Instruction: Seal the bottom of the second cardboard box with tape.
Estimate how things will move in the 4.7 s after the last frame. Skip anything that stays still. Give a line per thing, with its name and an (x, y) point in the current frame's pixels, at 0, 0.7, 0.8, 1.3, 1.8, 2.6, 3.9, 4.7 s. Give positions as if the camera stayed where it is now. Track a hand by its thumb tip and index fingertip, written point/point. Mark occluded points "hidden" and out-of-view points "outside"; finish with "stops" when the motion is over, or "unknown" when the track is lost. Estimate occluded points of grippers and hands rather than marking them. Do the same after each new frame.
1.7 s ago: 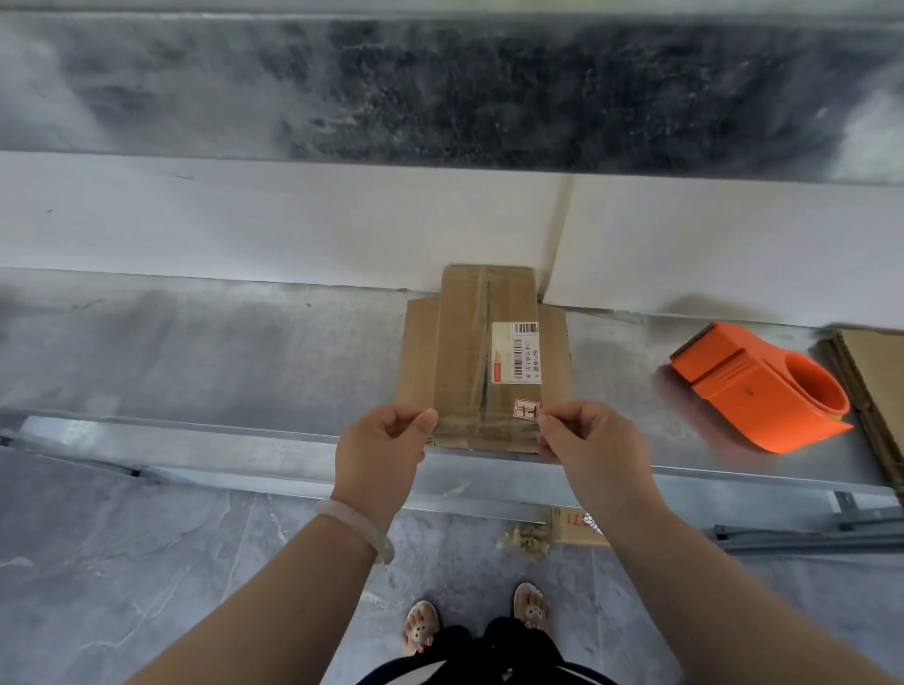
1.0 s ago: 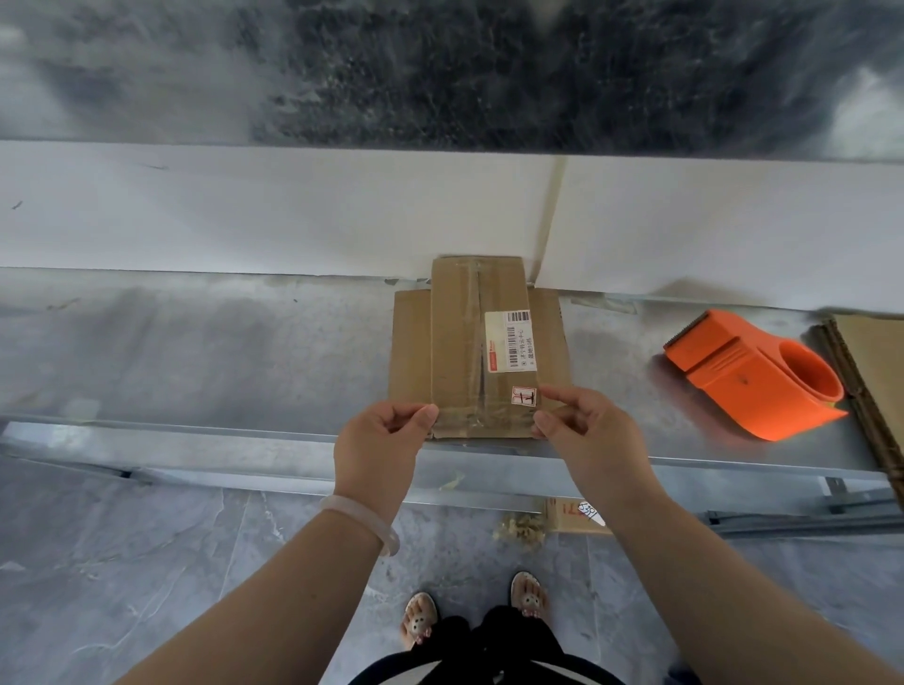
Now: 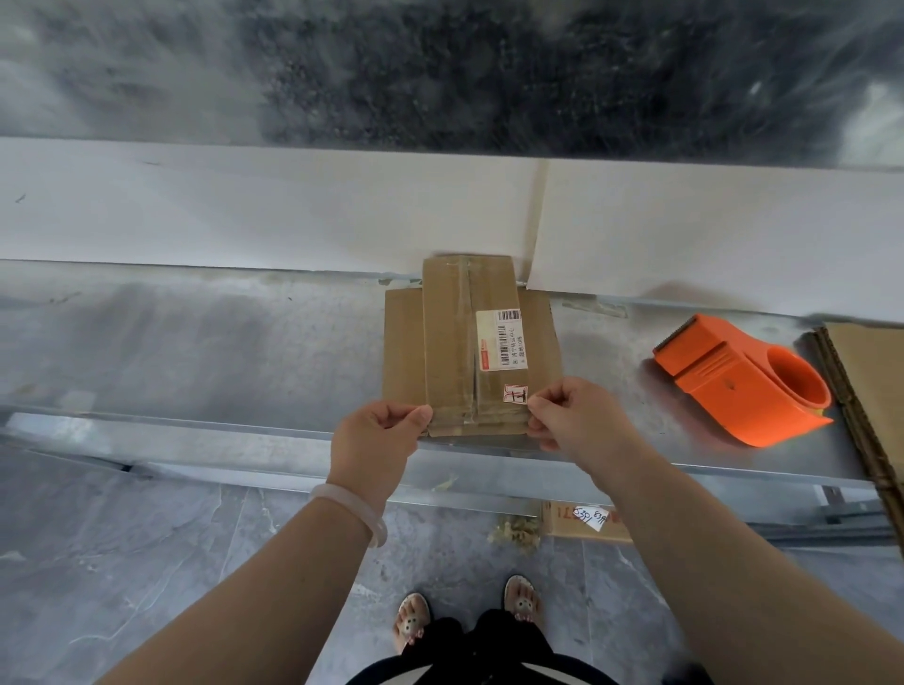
left hand: (428, 402)/(426, 411) (425, 414)/(427, 413) (422, 414)/(425, 412) (472, 411)/(473, 395) (451, 427)/(469, 397) (429, 418)/(445, 380) (446, 427)/(444, 384) (447, 418)/(431, 376)
right hand: (529, 398)/(527, 403) (526, 407)/(525, 406) (526, 406)/(525, 404) (499, 417)/(496, 398) (517, 421)/(499, 395) (530, 413)/(520, 373) (539, 419)/(529, 376) (543, 405)/(532, 371)

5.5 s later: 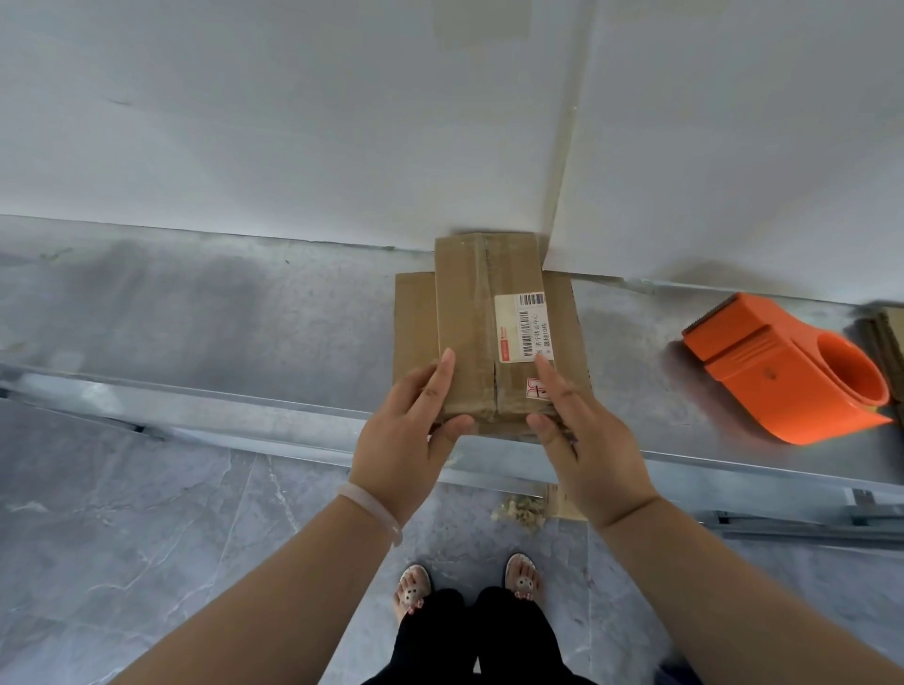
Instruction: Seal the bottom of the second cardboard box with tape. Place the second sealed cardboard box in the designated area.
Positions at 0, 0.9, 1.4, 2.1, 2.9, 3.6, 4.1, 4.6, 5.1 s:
small cardboard box with white barcode labels: (493, 335) (495, 339) (491, 384) (489, 386) (492, 384) (512, 330) (491, 345) (493, 336) (500, 333)
left hand: (468, 408)/(446, 346) (438, 408)/(446, 362) (418, 359)/(387, 309) (416, 371)/(371, 309) (427, 357)/(409, 321) (395, 363)/(366, 296) (396, 355)/(392, 342) (379, 332)/(371, 291) (380, 313)/(383, 309)
right hand: (534, 410)/(542, 352) (562, 395)/(544, 360) (574, 375)/(566, 338) (566, 392)/(593, 325) (553, 390)/(611, 329) (623, 394)/(639, 320) (612, 382)/(601, 391) (600, 370)/(609, 329) (618, 344)/(639, 290)

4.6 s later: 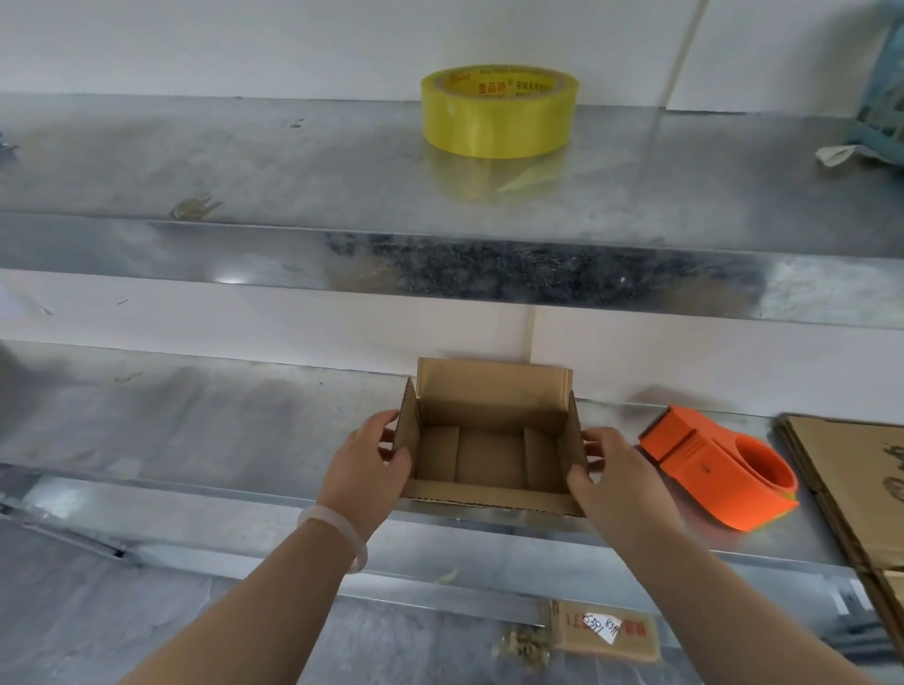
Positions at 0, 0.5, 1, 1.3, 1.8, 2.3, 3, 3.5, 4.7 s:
small cardboard box with white barcode labels: (490, 439) (501, 437) (391, 447) (147, 482) outside outside outside outside outside
left hand: (404, 437)/(398, 406) (406, 422)/(406, 420) (279, 462)/(286, 450) (58, 507)/(72, 481) outside outside outside outside outside
right hand: (572, 464)/(576, 433) (583, 443)/(593, 403) (490, 427)/(493, 376) (303, 439)/(306, 388) (42, 420)/(49, 378) (3, 345)/(10, 323) outside/(25, 370) outside outside/(13, 399)

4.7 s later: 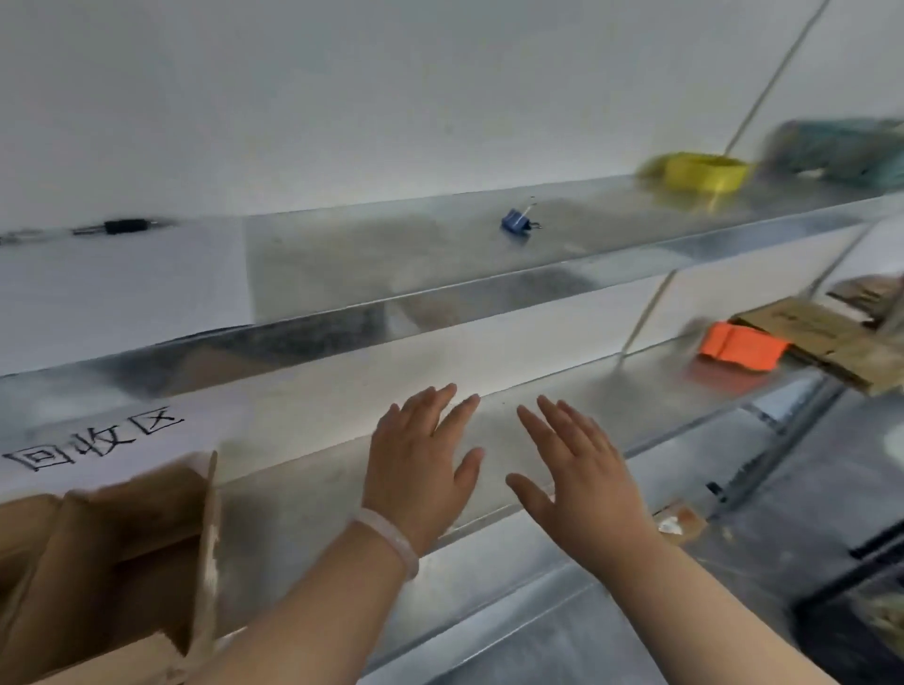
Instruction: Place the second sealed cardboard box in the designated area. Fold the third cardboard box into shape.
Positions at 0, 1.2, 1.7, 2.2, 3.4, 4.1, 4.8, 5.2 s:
cardboard box with black printed logo: (819, 339) (819, 339) (819, 339) (832, 349) (791, 326) (680, 351) (716, 329) (696, 342)
left hand: (479, 447)/(471, 401) (903, 334)/(886, 324) (846, 325)/(833, 311) (817, 339)/(798, 325) (750, 318)/(746, 304) (655, 358)/(651, 351) (736, 330)/(701, 312) (693, 333)/(676, 330)
right hand: (509, 471)/(522, 418) outside outside outside/(901, 368) (868, 313)/(861, 307) (744, 325)/(743, 323) (771, 319)/(743, 296) (748, 310)/(727, 299)

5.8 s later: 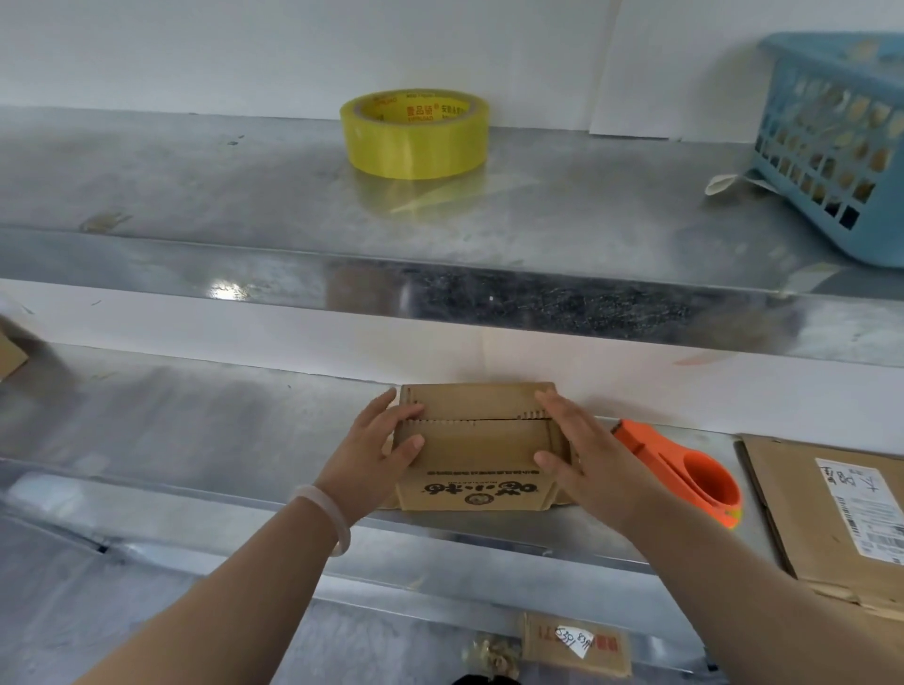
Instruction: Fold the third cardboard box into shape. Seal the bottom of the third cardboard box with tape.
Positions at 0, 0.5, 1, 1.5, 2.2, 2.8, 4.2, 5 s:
cardboard box with black printed logo: (477, 445) (475, 438) (477, 434) (479, 435) (481, 435) (489, 439) (502, 434) (485, 435)
orange tape dispenser: (685, 473) (685, 473) (685, 473) (685, 473) (685, 473) (685, 473) (669, 470) (700, 462)
left hand: (417, 436)/(424, 409) (429, 421)/(428, 393) (443, 422)/(449, 388) (438, 427)/(449, 396) (437, 418)/(451, 397) (442, 413)/(440, 381) (490, 425)/(485, 391) (696, 569)/(669, 416)
right hand: (534, 453)/(535, 393) (528, 451)/(525, 403) (522, 445)/(514, 396) (523, 453)/(517, 400) (527, 445)/(526, 393) (540, 456)/(540, 397) (662, 504)/(681, 502) (766, 497)/(665, 469)

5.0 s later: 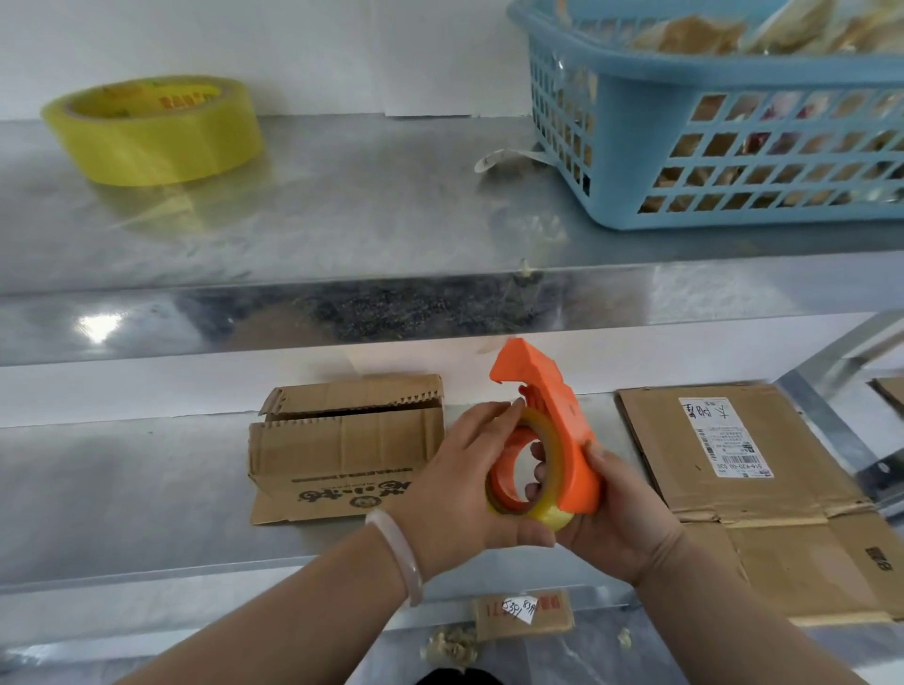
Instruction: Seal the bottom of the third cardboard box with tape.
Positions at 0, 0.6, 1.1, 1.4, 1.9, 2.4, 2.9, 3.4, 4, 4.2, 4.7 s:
orange tape dispenser: (548, 435) (561, 458) (557, 493) (544, 495) (533, 469) (562, 491) (559, 493) (539, 489) (527, 482) (530, 478) (562, 482)
left hand: (558, 540)/(523, 393) (495, 426)/(500, 432) (505, 482)/(511, 483) (497, 489)/(506, 478) (492, 465)/(500, 463) (455, 441)/(466, 430) (447, 439)/(472, 420) (440, 464)/(473, 432) (440, 414)/(459, 395) (441, 409)/(453, 390) (404, 380)/(403, 369)
right hand: (594, 462)/(524, 447) (614, 479)/(553, 485) (607, 519)/(559, 533) (598, 511)/(550, 527) (585, 494)/(535, 406) (624, 514)/(558, 423) (624, 522)/(549, 427) (597, 523)/(535, 425) (556, 504)/(527, 420) (570, 501)/(535, 404) (603, 509)/(566, 419)

